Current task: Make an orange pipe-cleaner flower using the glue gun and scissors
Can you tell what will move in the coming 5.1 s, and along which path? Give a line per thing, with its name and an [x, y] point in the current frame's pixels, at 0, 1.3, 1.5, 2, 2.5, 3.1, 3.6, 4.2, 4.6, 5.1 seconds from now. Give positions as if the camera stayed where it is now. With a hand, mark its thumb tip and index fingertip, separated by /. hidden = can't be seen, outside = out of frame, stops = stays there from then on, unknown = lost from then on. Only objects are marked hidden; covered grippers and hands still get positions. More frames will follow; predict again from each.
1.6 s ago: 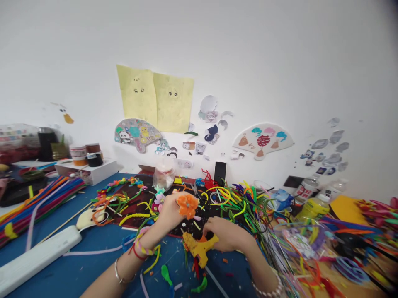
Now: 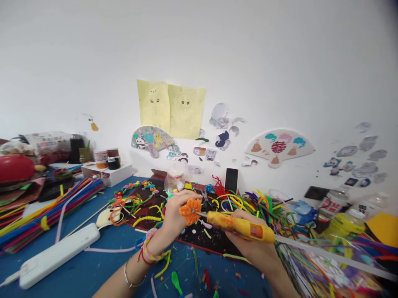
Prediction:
orange pipe-cleaner flower: [191, 211] [192, 210] [193, 210] [193, 209] [195, 205] [169, 195] [184, 206] [186, 220] [190, 239] [183, 245]
yellow glue gun: [241, 227] [236, 224] [235, 223] [235, 221] [237, 222] [215, 223] [221, 251] stops
small pale yellow flower center: hidden hidden hidden hidden hidden hidden [211, 212] [217, 221] [217, 232] [218, 249]
left hand: [198, 204]/[203, 200] [199, 205]/[204, 203] [200, 206]/[205, 204] [198, 206]/[204, 204] [197, 204]/[201, 205] [188, 190]/[187, 184] [210, 212]/[208, 206] [213, 220]/[214, 220] [219, 241]/[217, 242] [216, 248]/[218, 246]
right hand: [223, 226]/[229, 230] [224, 222]/[234, 231] [224, 222]/[233, 230] [224, 221]/[233, 229] [227, 220]/[233, 226] [222, 238]/[219, 224] [220, 220]/[217, 216] [224, 229]/[217, 225] [227, 239]/[221, 243] [229, 251]/[218, 254]

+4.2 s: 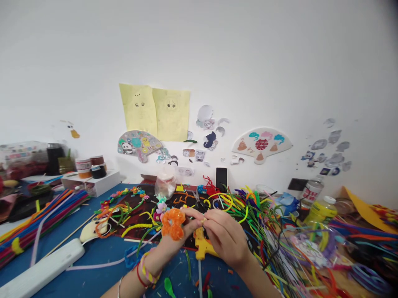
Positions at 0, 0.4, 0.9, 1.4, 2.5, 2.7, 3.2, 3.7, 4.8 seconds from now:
orange pipe-cleaner flower: [173, 223] [176, 242] [170, 249] [171, 266] [200, 217] [201, 217] [204, 223] [204, 223] [206, 228]
small pale yellow flower center: [203, 221] [203, 232] [203, 248] [203, 246] [212, 217] [217, 216] [211, 221] [211, 222] [212, 227]
left hand: [200, 220]/[201, 220] [204, 240]/[203, 242] [202, 247]/[204, 245] [204, 258]/[201, 263] [193, 227]/[199, 216] [196, 221]/[201, 217] [198, 225]/[203, 220] [200, 225]/[204, 220] [198, 229]/[203, 228]
right hand: [209, 228]/[202, 224] [212, 237]/[206, 242] [213, 249]/[203, 253] [212, 260]/[199, 270] [220, 225]/[216, 225] [224, 223]/[220, 222] [220, 228]/[214, 226] [221, 231]/[212, 226] [216, 229]/[211, 227]

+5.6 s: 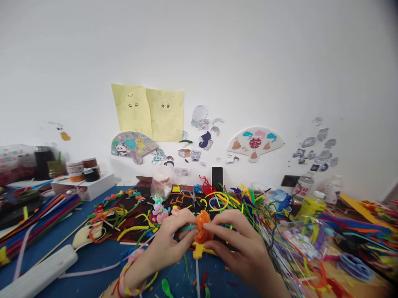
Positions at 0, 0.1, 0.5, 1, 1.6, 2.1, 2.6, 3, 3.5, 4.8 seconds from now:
orange pipe-cleaner flower: [203, 226] [204, 224] [200, 219] [195, 210] [199, 216] [197, 215] [197, 215] [199, 219] [197, 221] [198, 236]
small pale yellow flower center: hidden hidden hidden [197, 207] [198, 215] [192, 216] [192, 215] [194, 218] hidden [196, 237]
left hand: [196, 230]/[199, 232] [197, 231]/[200, 233] [195, 224]/[198, 223] [190, 215]/[191, 212] [178, 211]/[183, 204] [186, 221]/[191, 216] [188, 219]/[191, 220] [190, 222]/[192, 221] [187, 227]/[195, 221] [191, 236]/[196, 236]
right hand: [210, 239]/[205, 228] [209, 240]/[201, 234] [207, 234]/[201, 234] [195, 224]/[193, 214] [200, 220]/[192, 218] [202, 219]/[195, 224] [204, 218]/[196, 221] [203, 222]/[197, 228] [204, 222]/[200, 230] [201, 234]/[196, 244]

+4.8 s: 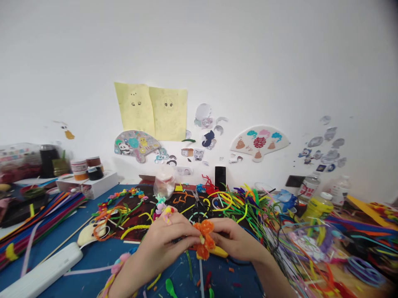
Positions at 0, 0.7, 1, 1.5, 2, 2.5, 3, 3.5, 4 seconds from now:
orange pipe-cleaner flower: [204, 238] [201, 222] [200, 222] [203, 227] [205, 228] [206, 225] [198, 215] [200, 205] [193, 201]
small pale yellow flower center: [202, 238] [198, 223] [200, 224] [203, 224] [203, 225] [204, 221] [196, 210] hidden hidden
left hand: [197, 238]/[202, 238] [193, 226]/[198, 221] [193, 224]/[199, 222] [191, 237]/[202, 224] [194, 240]/[202, 228] [191, 238]/[206, 227] [193, 230]/[195, 205] [196, 208]/[203, 219] [191, 203]/[201, 207]
right hand: [206, 235]/[201, 246] [203, 222]/[197, 232] [202, 223]/[201, 236] [206, 231]/[195, 224] [208, 233]/[199, 233] [206, 229]/[201, 237] [205, 221]/[200, 230] [205, 216]/[206, 215] [197, 233]/[196, 211]

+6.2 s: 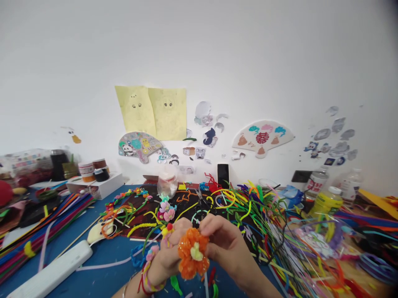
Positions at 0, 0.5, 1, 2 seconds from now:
orange pipe-cleaner flower: [194, 252] [190, 246] [192, 234] [192, 219]
small pale yellow flower center: [197, 252] [193, 244] [193, 231] [194, 216]
right hand: [205, 253]/[205, 240] [203, 248]/[198, 233] [230, 229]/[218, 224] [246, 286]/[233, 291]

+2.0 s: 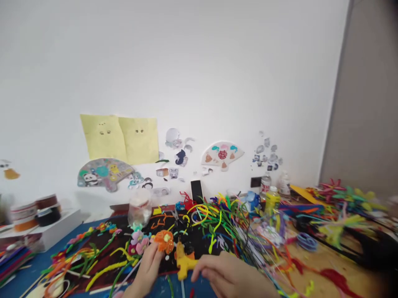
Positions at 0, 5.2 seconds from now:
orange pipe-cleaner flower: [164, 241] outside
small pale yellow flower center: [167, 238] outside
left hand: [161, 254]/[169, 250] outside

